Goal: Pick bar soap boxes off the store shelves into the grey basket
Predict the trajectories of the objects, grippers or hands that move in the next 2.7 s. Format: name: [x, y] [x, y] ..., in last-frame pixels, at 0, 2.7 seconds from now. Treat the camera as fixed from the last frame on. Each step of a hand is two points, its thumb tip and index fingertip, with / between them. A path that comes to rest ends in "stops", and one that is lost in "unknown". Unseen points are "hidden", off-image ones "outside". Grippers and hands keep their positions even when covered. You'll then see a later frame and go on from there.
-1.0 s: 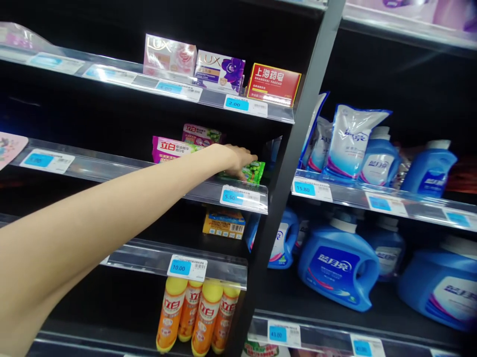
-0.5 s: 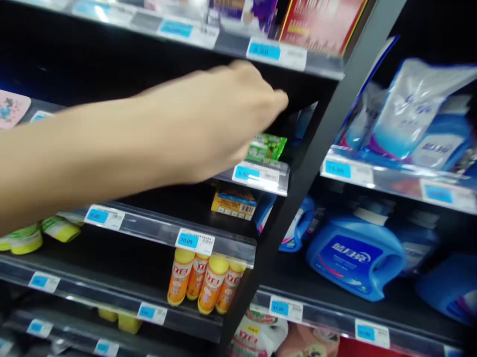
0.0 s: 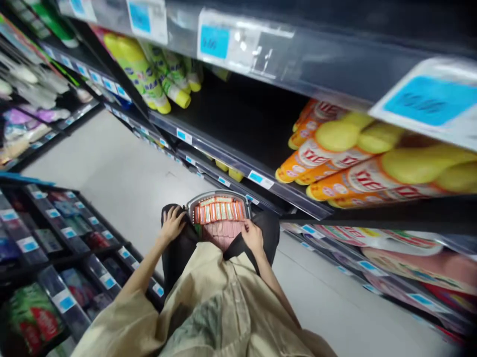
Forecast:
left hand: [184, 218]/[185, 211] [178, 202]/[169, 203]
right hand: [243, 225]/[240, 221] [226, 209]/[228, 203]

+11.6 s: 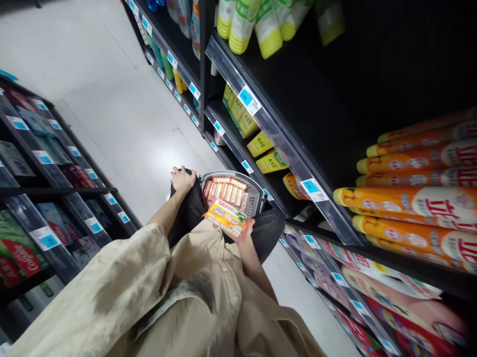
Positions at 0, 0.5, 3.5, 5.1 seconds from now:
large orange soap pack: [226, 218] [221, 207] hidden hidden
right hand: [242, 216]/[221, 199] [227, 218]/[231, 196] unknown

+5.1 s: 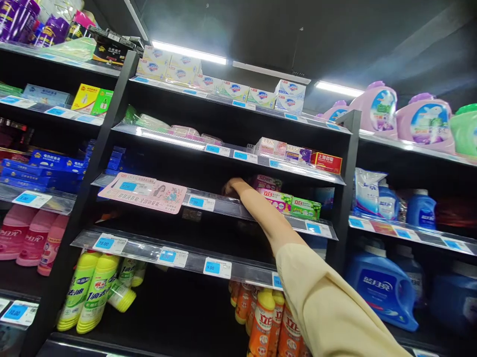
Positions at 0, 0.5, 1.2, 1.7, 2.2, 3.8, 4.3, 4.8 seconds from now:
right hand: [219, 192]/[222, 191] [210, 181]/[206, 182] unknown

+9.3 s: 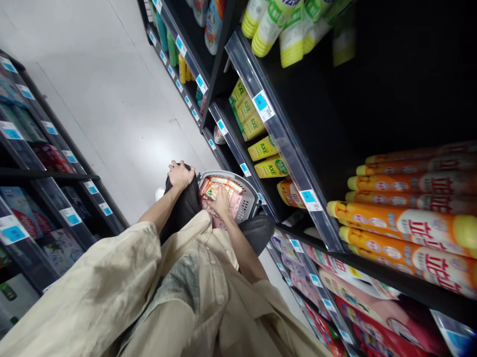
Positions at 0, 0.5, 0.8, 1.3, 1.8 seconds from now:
orange and white soap pack: [212, 192] [210, 203] [233, 239] [258, 243] [246, 204]
orange and white soap pack: hidden hidden [236, 225] [257, 237] [263, 238]
left hand: [191, 167]/[183, 165] [190, 167]/[182, 164] [190, 167]/[183, 163] [254, 256]/[261, 231] [243, 189]/[235, 186]
right hand: [206, 201]/[216, 185] [214, 195]/[219, 191] [244, 220]/[237, 218] [261, 235]/[257, 230] [273, 232]/[268, 223]

